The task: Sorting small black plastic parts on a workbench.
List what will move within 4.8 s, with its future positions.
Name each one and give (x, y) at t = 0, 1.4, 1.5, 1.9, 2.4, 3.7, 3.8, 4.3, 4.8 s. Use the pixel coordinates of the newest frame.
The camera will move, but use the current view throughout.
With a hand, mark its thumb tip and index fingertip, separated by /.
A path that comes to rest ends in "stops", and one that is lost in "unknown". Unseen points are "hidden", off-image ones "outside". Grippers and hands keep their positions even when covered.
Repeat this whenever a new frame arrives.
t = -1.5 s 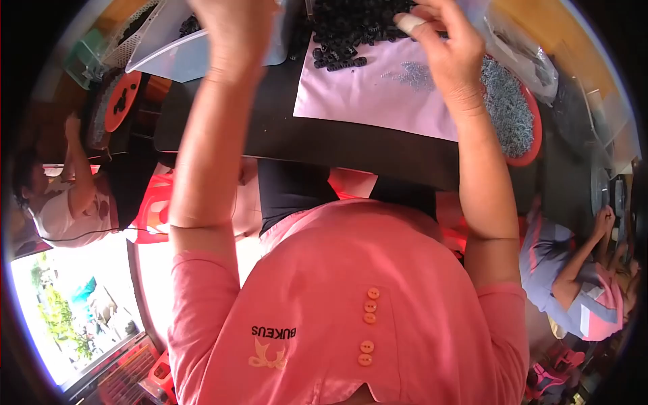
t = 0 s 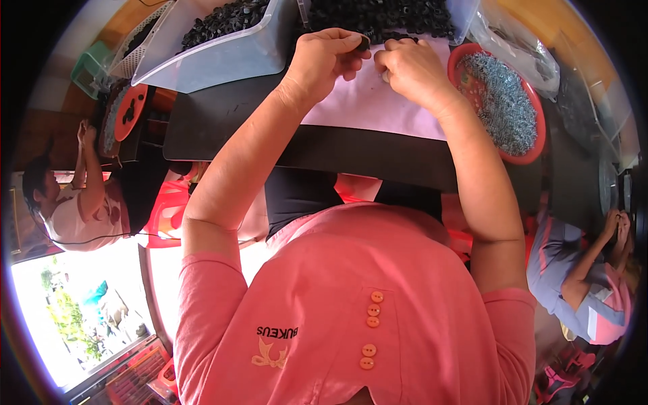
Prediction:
small black plastic clip part: (363, 44) (371, 56) (373, 57) (375, 60) hidden hidden hidden (334, 30) (332, 30)
left hand: (356, 37)/(366, 41) (370, 59)/(372, 56) (371, 61)/(373, 57) (374, 64)/(377, 61) (334, 36)/(337, 35) (341, 40)/(344, 41) (343, 40)/(345, 40) (323, 29)/(332, 28) (322, 31)/(331, 31)
right hand: (391, 68)/(386, 71) (390, 53)/(382, 46) (389, 55)/(381, 48) (379, 54)/(374, 50) (424, 45)/(417, 36) (396, 62)/(393, 54) (396, 63)/(392, 56) (337, 69)/(328, 61) (334, 80)/(328, 73)

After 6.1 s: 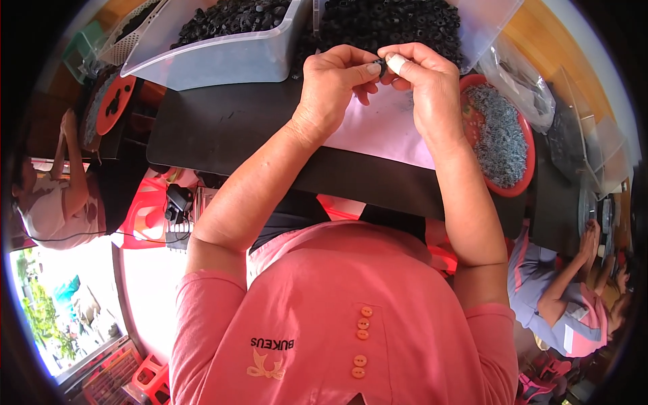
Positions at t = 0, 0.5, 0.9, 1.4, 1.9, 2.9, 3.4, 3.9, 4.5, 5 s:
left hand: (376, 65)/(377, 65) (375, 67)/(377, 68) (374, 70)/(376, 70) (380, 75)/(379, 73) (377, 80)/(373, 78) (374, 69)/(374, 76) outside (397, 89)/(400, 85) stops
right hand: (393, 58)/(383, 54) (388, 61)/(380, 58) (392, 66)/(384, 57) (398, 71)/(383, 58) (380, 79)/(372, 71) (383, 81)/(385, 74) (466, 47)/(469, 34) (455, 43)/(456, 37) unknown

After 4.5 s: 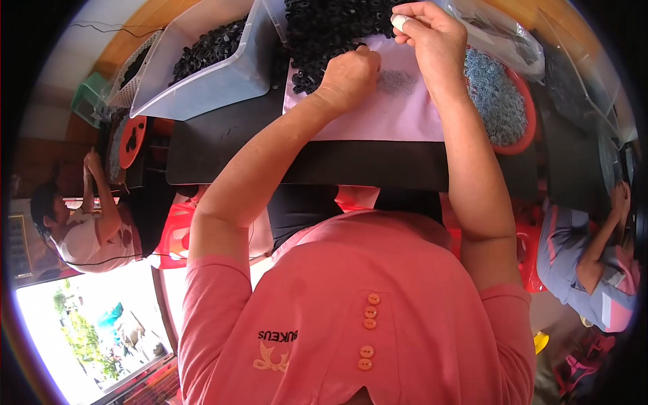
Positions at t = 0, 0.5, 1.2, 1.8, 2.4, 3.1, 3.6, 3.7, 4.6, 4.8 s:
left hand: (374, 75)/(372, 72) (375, 71)/(373, 68) (365, 40)/(360, 39) (346, 51)/(340, 43) (360, 57)/(351, 51) (357, 66)/(354, 59) (336, 51)/(334, 49) (337, 51)/(335, 49) (340, 52)/(338, 52) (321, 42)/(326, 43)

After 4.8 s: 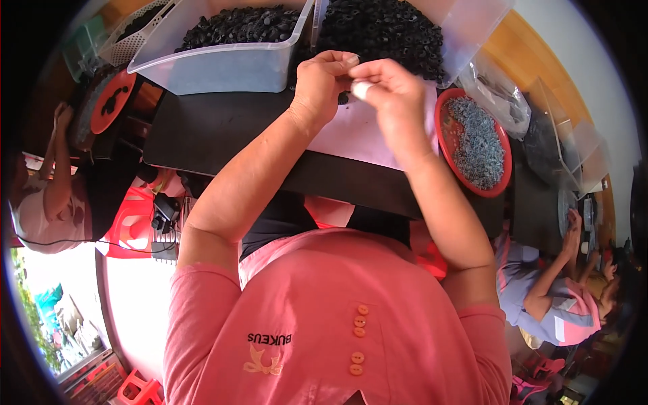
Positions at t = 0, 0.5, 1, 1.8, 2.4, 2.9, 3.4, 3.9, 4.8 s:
small black plastic clip part: hidden (356, 61) (375, 77) (381, 80) (382, 81) (380, 85) (383, 82) (379, 82) (381, 68)
left hand: (353, 58)/(357, 61) (349, 59)/(353, 60) (371, 75)/(371, 75) (375, 80)/(375, 82) (378, 86)/(378, 85) (378, 91)/(376, 88) (378, 90)/(377, 85) (375, 85)/(373, 85) (371, 65)/(370, 72)
right hand: (355, 89)/(352, 74) (343, 98)/(338, 95) (394, 69)/(389, 67) (392, 80)/(385, 70) (397, 79)/(388, 70) (392, 86)/(378, 76) (399, 84)/(391, 68) (387, 86)/(379, 67) (376, 78)/(384, 64)

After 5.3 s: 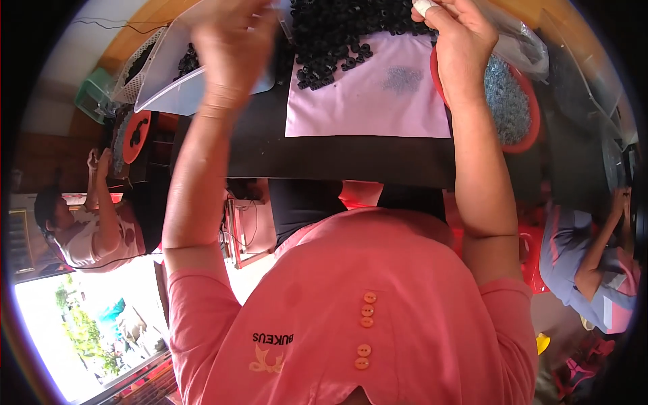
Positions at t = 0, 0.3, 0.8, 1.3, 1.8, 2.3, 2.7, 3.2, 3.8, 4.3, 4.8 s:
tiny metal spring: hidden hidden hidden hidden (387, 35) (395, 24) (396, 24) (398, 22) (398, 21) (401, 25) (373, 41)
left hand: (277, 9)/(277, 6) (374, 64)/(378, 61) (376, 69)/(377, 66) (376, 62)/(371, 57) (376, 39)/(370, 36) (370, 54)/(363, 47) (361, 50)/(361, 47) (371, 53)/(371, 49) (374, 58)/(374, 46) (374, 56)/(371, 52) (367, 50)/(375, 52)
right hand: (421, 3)/outside (409, 6)/(409, 3) (404, 12)/(403, 7) (399, 31)/(397, 24) (393, 27)/(386, 24) (407, 24)/(398, 13) (408, 25)/(399, 15) (409, 20)/(400, 10) (409, 20)/(399, 10) (412, 24)/(403, 15) (387, 40)/(371, 28)

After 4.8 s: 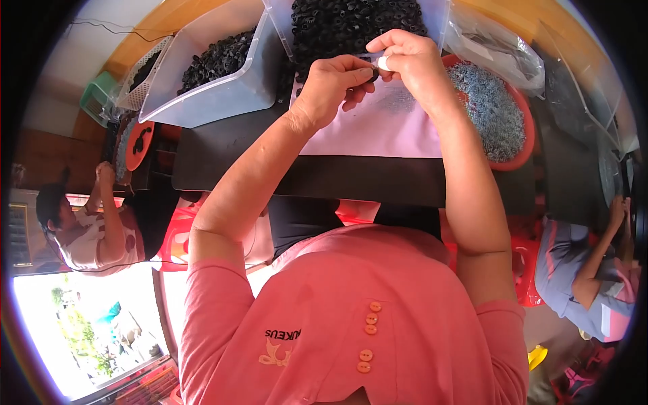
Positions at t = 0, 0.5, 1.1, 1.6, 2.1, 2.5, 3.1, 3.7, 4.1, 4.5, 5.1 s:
small black plastic clip part: (373, 75) (356, 70) (339, 61) (340, 62) (351, 64) (354, 66) (354, 69) (354, 73) (356, 73) (354, 78) (349, 71)
left hand: (367, 71)/(374, 73) (349, 66)/(356, 71) (327, 56)/(338, 59) (328, 60)/(338, 64) (343, 65)/(347, 66) (346, 67)/(350, 69) (347, 70)/(352, 71) (351, 75)/(355, 76) (355, 79)/(355, 76) (353, 83)/(351, 82) (345, 71)/(346, 72)
right hand: (386, 61)/(372, 49) (369, 64)/(365, 61) (375, 73)/(369, 70) (376, 71)/(372, 67) (360, 54)/(350, 56) (363, 56)/(352, 58) (361, 61)/(354, 59) (365, 67)/(352, 61) (366, 69)/(349, 60) (358, 76)/(343, 75) (362, 68)/(349, 46)

